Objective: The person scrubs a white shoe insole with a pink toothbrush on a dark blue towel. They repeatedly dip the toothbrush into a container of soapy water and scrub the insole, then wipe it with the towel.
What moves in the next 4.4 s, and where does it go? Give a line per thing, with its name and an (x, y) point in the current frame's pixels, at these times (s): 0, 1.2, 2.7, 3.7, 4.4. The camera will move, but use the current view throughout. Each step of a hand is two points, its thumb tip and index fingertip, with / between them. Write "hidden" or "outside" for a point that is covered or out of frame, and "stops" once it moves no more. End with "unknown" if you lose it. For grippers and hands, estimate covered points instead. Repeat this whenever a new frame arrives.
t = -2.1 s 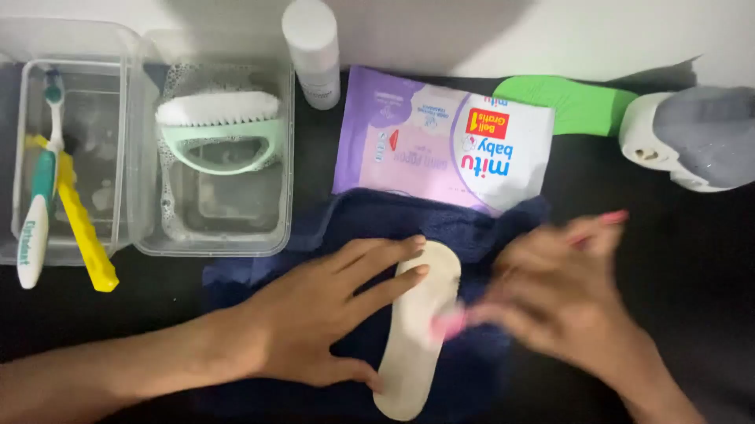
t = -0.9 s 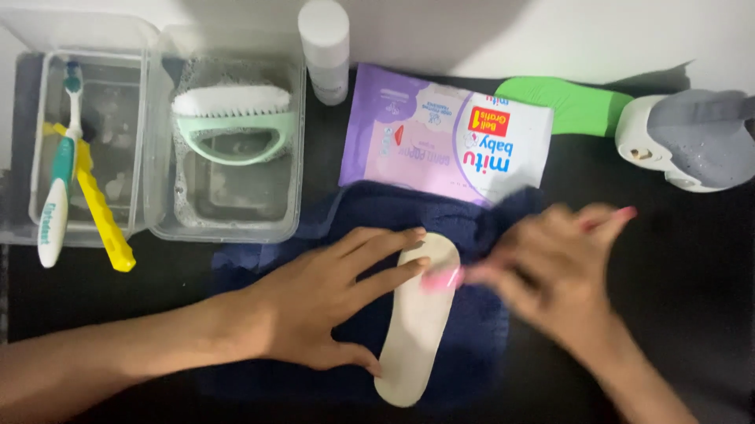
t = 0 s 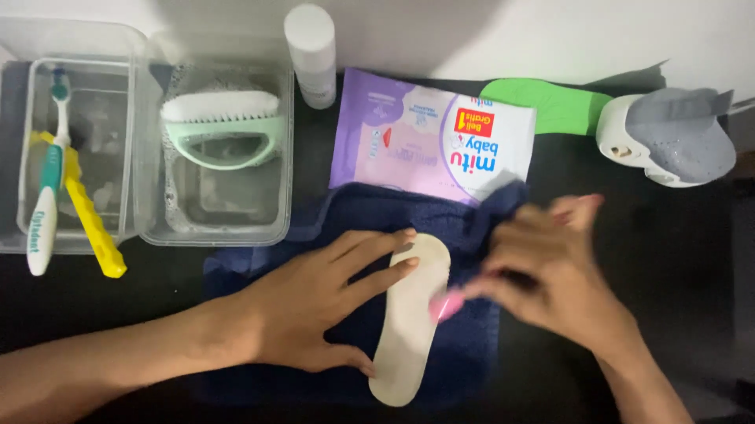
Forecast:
pink toothbrush: (505, 266) (541, 244) (476, 346) (468, 372) (485, 367)
white shoe insole: (409, 319) (409, 318) (399, 325) (400, 350) (413, 357)
dark blue towel: (363, 306) (385, 289) (341, 316) (344, 318) (348, 324)
left hand: (380, 375)/(419, 261) (350, 363)/(423, 267) (377, 277)/(401, 233) (376, 273)/(397, 259) (349, 290)/(398, 300)
right hand: (460, 295)/(482, 288) (508, 323)/(510, 189) (445, 316)/(440, 281) (408, 342)/(399, 320) (461, 344)/(456, 349)

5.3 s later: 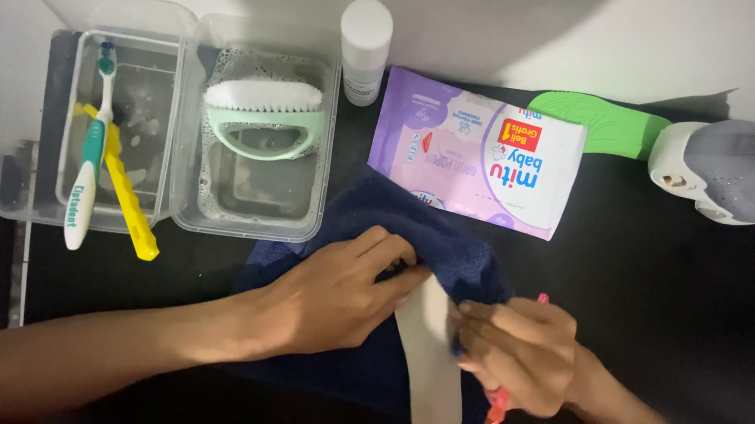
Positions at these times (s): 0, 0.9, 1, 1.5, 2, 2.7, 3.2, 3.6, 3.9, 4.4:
pink toothbrush: (500, 398) (487, 385) (532, 387) (553, 270) (431, 347) (460, 390) (481, 403) (509, 380) (619, 254) (568, 252)
white shoe insole: (429, 356) (430, 382) (445, 359) (411, 281) (405, 259) (400, 278) (400, 300) (377, 326) (402, 321) (390, 329)
dark blue towel: (377, 312) (392, 316) (392, 316) (392, 316) (384, 312) (377, 320) (375, 321) (389, 319) (422, 311) (403, 301)
left hand: (404, 287)/(428, 269) (407, 324)/(437, 284) (411, 375)/(447, 244) (396, 288)/(405, 232) (389, 286)/(434, 223) (370, 265)/(430, 226) (380, 273)/(412, 265) (355, 290)/(386, 282) (407, 373)/(442, 235) (402, 312)/(443, 241)
right hand: (453, 356)/(472, 343) (446, 335)/(461, 284) (477, 321)/(493, 295) (507, 291)/(523, 270) (440, 330)/(410, 307) (434, 336)/(448, 355) (463, 340)/(491, 377) (470, 343)/(501, 365) (569, 288)/(596, 218) (517, 258)/(552, 213)

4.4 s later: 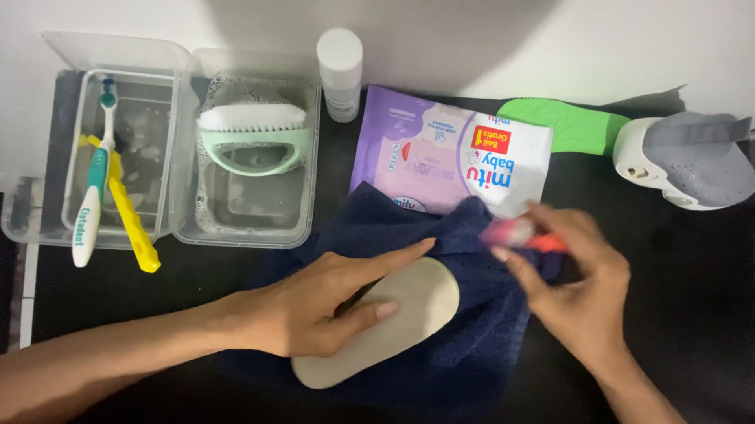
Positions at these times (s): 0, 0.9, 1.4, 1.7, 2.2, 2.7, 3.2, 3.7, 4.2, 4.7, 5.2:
pink toothbrush: (543, 243) (550, 232) (652, 153) (398, 215) (145, 100) (172, 100) (258, 160) (316, 184) (319, 190) (337, 190) (319, 204)
left hand: (390, 306)/(426, 239) (402, 371)/(417, 240) (406, 371)/(415, 262) (383, 375)/(416, 289) (372, 316)/(400, 301) (372, 324)/(399, 294) (365, 350)/(408, 286) (360, 365)/(411, 290) (369, 367)/(413, 289) (380, 364)/(418, 286) (380, 365)/(414, 279)
right hand: (497, 252)/(525, 208) (486, 291)/(569, 176) (594, 212)/(655, 144) (446, 239)/(424, 214) (201, 128)/(190, 157) (215, 119)/(196, 109) (289, 155)/(304, 187) (362, 199)/(332, 187) (364, 203)/(341, 193) (405, 215)/(361, 199) (352, 219)/(339, 203)

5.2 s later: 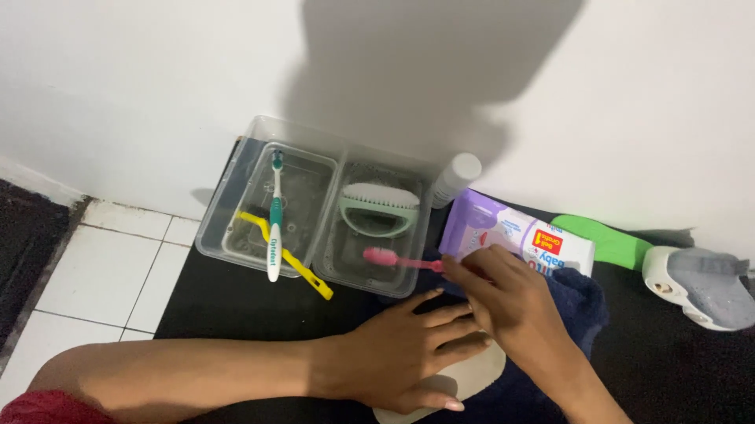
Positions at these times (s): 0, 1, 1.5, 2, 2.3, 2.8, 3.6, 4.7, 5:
pink toothbrush: (432, 266) (535, 368) (563, 349) (592, 340) (568, 354) (567, 356) (540, 370) (561, 349) (572, 341)
left hand: (461, 411)/(487, 341) (449, 423)/(489, 343) stops
right hand: (460, 282)/(445, 268) (510, 372)/(550, 371) (534, 356)/(567, 356) (565, 341)/(606, 350) (541, 366)/(569, 359) (538, 368)/(570, 363) (511, 387)/(556, 380) (529, 357)/(567, 356) (543, 340)/(585, 350)

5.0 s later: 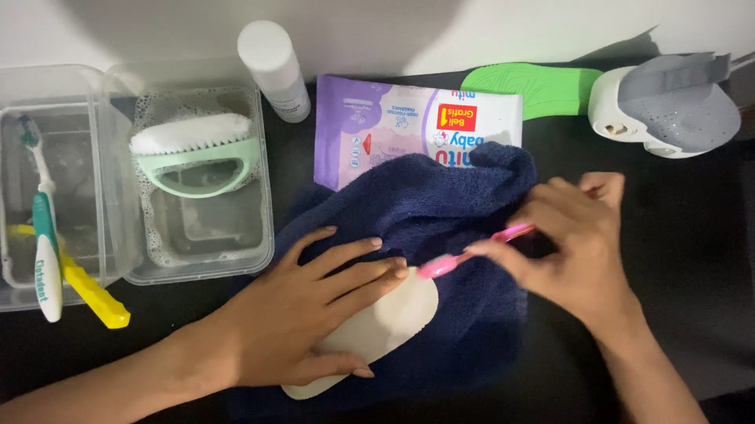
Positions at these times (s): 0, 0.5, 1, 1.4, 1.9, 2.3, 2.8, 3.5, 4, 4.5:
pink toothbrush: (498, 239) (492, 244) (459, 271) (453, 272) (474, 248) (471, 248) (436, 271) (475, 248) (485, 267) (487, 266)
left hand: (374, 377)/(403, 274) (374, 378)/(405, 276) (374, 377)/(401, 274) (374, 378)/(399, 267) stops
right hand: (463, 250)/(515, 244) (453, 262)/(499, 255) (427, 291)/(470, 272) (417, 288)/(467, 274) (432, 253)/(489, 257) (431, 253)/(486, 256) (403, 285)/(453, 272) (433, 261)/(488, 256) (450, 287)/(508, 274) (458, 293)/(497, 272)

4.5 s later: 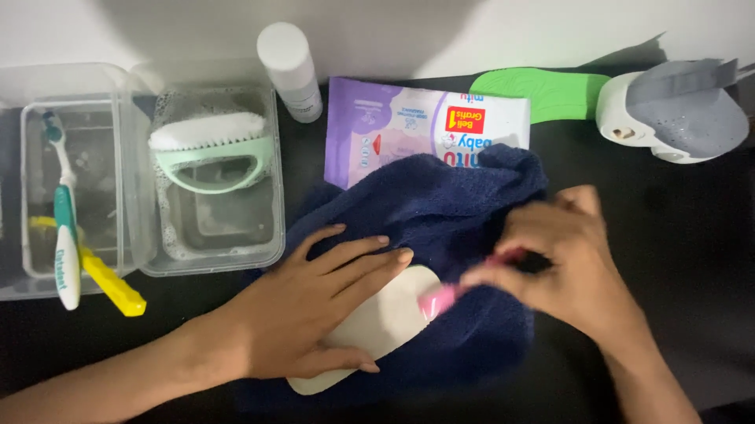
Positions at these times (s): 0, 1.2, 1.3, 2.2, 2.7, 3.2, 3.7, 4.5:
pink toothbrush: (493, 265) (497, 245) (496, 268) (487, 254) (468, 259) (487, 252) (479, 270) (478, 251)
right hand: (464, 291)/(503, 272) (471, 257)/(511, 244) (478, 293)/(498, 282) (467, 267)/(498, 257) (441, 270)/(477, 261) (466, 255)/(496, 255) (456, 284)/(481, 275) (450, 249)/(485, 251)

